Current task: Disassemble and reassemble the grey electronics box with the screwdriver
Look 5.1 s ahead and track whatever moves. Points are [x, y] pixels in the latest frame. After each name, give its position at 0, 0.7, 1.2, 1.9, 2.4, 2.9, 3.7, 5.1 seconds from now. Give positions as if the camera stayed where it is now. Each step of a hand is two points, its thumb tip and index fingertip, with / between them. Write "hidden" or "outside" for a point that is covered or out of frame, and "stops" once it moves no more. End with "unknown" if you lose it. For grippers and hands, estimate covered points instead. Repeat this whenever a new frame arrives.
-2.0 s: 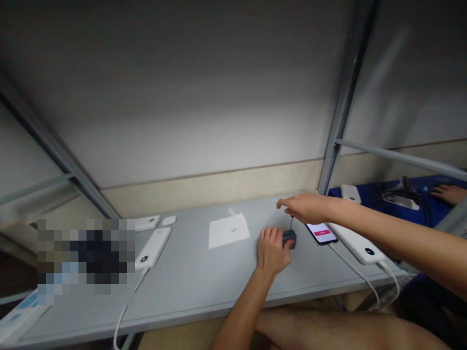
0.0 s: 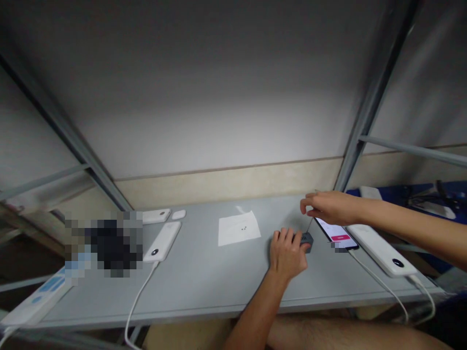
small screwdriver: [312, 220] [313, 217] [307, 219] [315, 219] [316, 220] [315, 220] [316, 222] [340, 233]
grey electronics box with circuit board: [303, 242] [301, 242] [297, 242] [297, 242] [297, 241] [297, 241] [297, 242] [289, 238]
left hand: [307, 245]/[302, 236] [301, 244]/[303, 232] [302, 240]/[303, 234] [302, 240]/[304, 235] [302, 240]/[303, 234] [302, 241]/[302, 233] [301, 242]/[301, 236] [274, 225]/[274, 221]
right hand: [309, 211]/[305, 215] [315, 216]/[297, 209] [306, 214]/[296, 212] [315, 218]/[309, 220] [317, 220]/[311, 222] [315, 219]/[310, 221] [317, 219]/[311, 221] [347, 225]/[350, 222]

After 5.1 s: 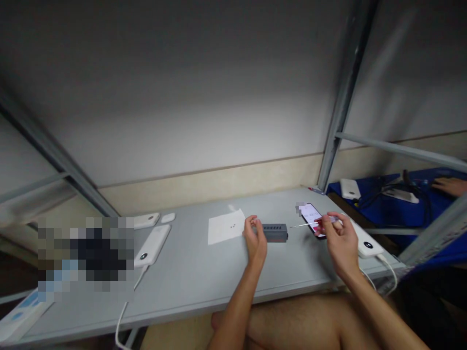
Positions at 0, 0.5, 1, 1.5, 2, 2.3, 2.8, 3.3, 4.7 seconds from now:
small screwdriver: [317, 224] [298, 214] [279, 208] [302, 212] [313, 211] [307, 211] [305, 212] [308, 211] [294, 204]
grey electronics box with circuit board: [274, 232] [274, 237] [271, 238] [281, 230] [289, 233] stops
left hand: [259, 221]/[260, 218] [257, 217]/[265, 228] [262, 211]/[268, 226] [275, 210]/[277, 221] [303, 242]/[289, 233] stops
right hand: [321, 215]/[325, 213] [306, 202]/[303, 197] [281, 195]/[274, 194] [311, 200]/[309, 198] [321, 201]/[320, 199] [312, 205]/[311, 201] [312, 203]/[311, 203] [316, 202]/[316, 202] [297, 191]/[295, 196]

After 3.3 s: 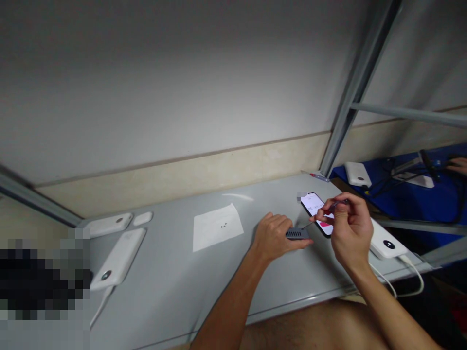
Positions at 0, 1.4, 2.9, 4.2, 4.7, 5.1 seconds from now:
small screwdriver: [323, 214] [307, 206] [310, 210] [329, 213] [332, 227] [320, 219]
left hand: [313, 244]/[292, 236] [311, 244]/[289, 234] [311, 244]/[289, 235] [297, 224]/[298, 228] [218, 221]/[219, 222] [218, 222]/[221, 222]
right hand: [337, 203]/[335, 201] [313, 188]/[306, 194] [316, 186]/[314, 189] [342, 192]/[346, 192] [341, 203]/[342, 202] [315, 212]/[311, 207]

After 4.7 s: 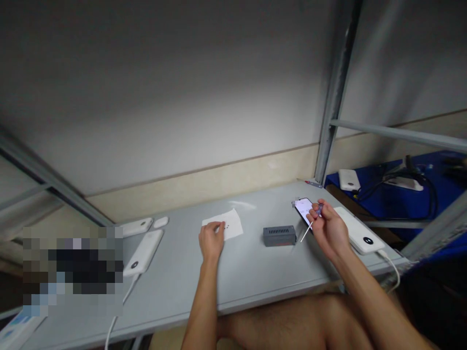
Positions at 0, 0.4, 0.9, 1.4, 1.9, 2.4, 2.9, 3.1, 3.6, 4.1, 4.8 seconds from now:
small screwdriver: [312, 224] [303, 218] hidden hidden hidden hidden hidden hidden [291, 220] [273, 228] [260, 228]
grey electronics box with circuit board: [279, 235] [279, 235] [280, 236] [271, 242] [272, 249] [268, 260] [248, 254] [246, 249] [260, 262] [263, 263] [263, 265]
grey box cover: hidden hidden hidden hidden [286, 258] [280, 271] [268, 263] [277, 242] [262, 234] stops
left hand: [222, 223]/[223, 225] [222, 223]/[225, 225] [254, 236]/[253, 225] [267, 255]/[262, 245] [276, 265]/[261, 232] [269, 283]/[262, 249] [240, 257]/[243, 261] [237, 246]/[243, 251] [245, 255]/[247, 246] [259, 242]/[265, 238] [258, 242]/[263, 239]
right hand: [318, 203]/[320, 202] [297, 211]/[296, 208] [292, 240]/[287, 229] [291, 245]/[278, 229] [295, 253]/[277, 231] [285, 271]/[269, 239] [285, 243]/[280, 231] [287, 238]/[286, 223] [287, 221]/[286, 206] [272, 225]/[272, 226] [260, 228]/[253, 225]

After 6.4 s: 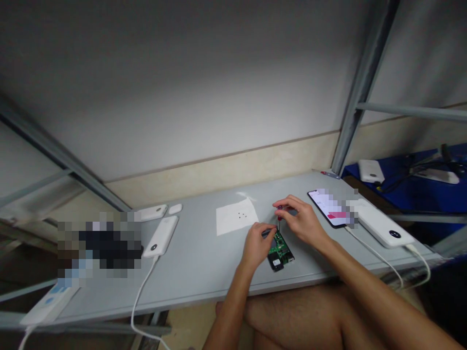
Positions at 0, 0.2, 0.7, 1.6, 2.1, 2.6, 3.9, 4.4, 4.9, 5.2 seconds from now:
small screwdriver: [280, 217] [281, 217] [279, 215] [279, 217] [280, 216] [285, 214] [299, 215] [291, 223] [287, 228] [286, 231]
left hand: [275, 230]/[279, 229] [276, 229]/[279, 229] [274, 226]/[278, 220] [278, 228]/[280, 226] [279, 229]/[280, 228] [278, 227]/[280, 226] [220, 224]/[225, 218] [281, 267]/[278, 247] [280, 267]/[278, 252] [282, 272]/[278, 251]
right hand: [278, 211]/[273, 209] [281, 210]/[275, 213] [279, 207]/[271, 211] [279, 210]/[271, 211] [277, 216]/[271, 215] [281, 211]/[274, 209] [306, 202]/[305, 201] [289, 217]/[287, 213] [281, 228]/[279, 226] [279, 230]/[277, 230]

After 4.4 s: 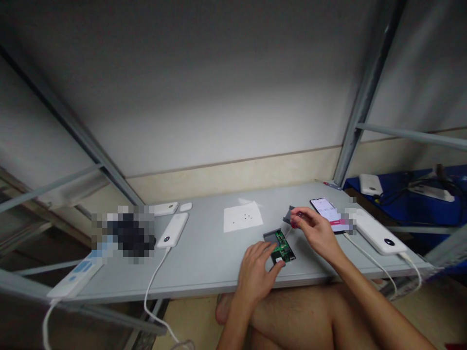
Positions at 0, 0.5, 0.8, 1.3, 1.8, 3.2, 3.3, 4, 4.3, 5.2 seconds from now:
small screwdriver: [295, 222] [291, 226] [289, 229] [285, 233] [286, 234] [286, 231] [285, 230] [285, 233] [287, 231] [294, 224]
left hand: [284, 263]/[282, 245] [282, 263]/[282, 249] [284, 267]/[282, 249] [282, 239]/[285, 236] [290, 241]/[286, 240] [292, 240]/[287, 238] [291, 241]/[286, 233] [290, 243]/[288, 243] [290, 242]/[285, 242] [277, 248]/[281, 245]
right hand: [293, 216]/[292, 214] [285, 226]/[284, 225] [284, 227]/[281, 227] [283, 231]/[277, 239] [281, 230]/[278, 235] [283, 228]/[280, 234] [284, 227]/[279, 230] [285, 226]/[281, 234] [285, 230]/[279, 228] [293, 222]/[290, 224]

